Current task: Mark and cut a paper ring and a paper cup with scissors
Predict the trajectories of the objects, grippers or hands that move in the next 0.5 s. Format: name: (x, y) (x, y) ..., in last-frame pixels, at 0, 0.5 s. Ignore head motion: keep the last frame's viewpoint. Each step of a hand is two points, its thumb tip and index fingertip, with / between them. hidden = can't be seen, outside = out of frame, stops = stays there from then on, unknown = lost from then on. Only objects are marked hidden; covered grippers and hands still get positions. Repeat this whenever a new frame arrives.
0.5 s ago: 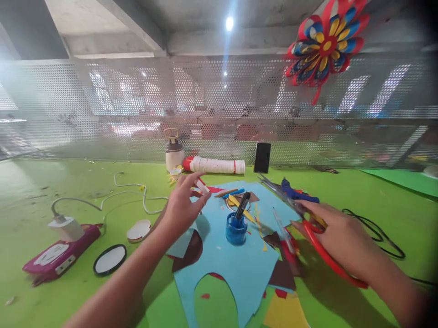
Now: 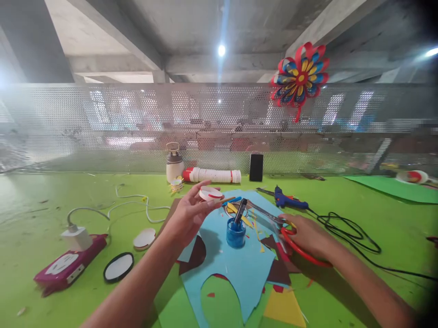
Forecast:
right hand: (281, 229)/(279, 220) (275, 232)/(271, 225)

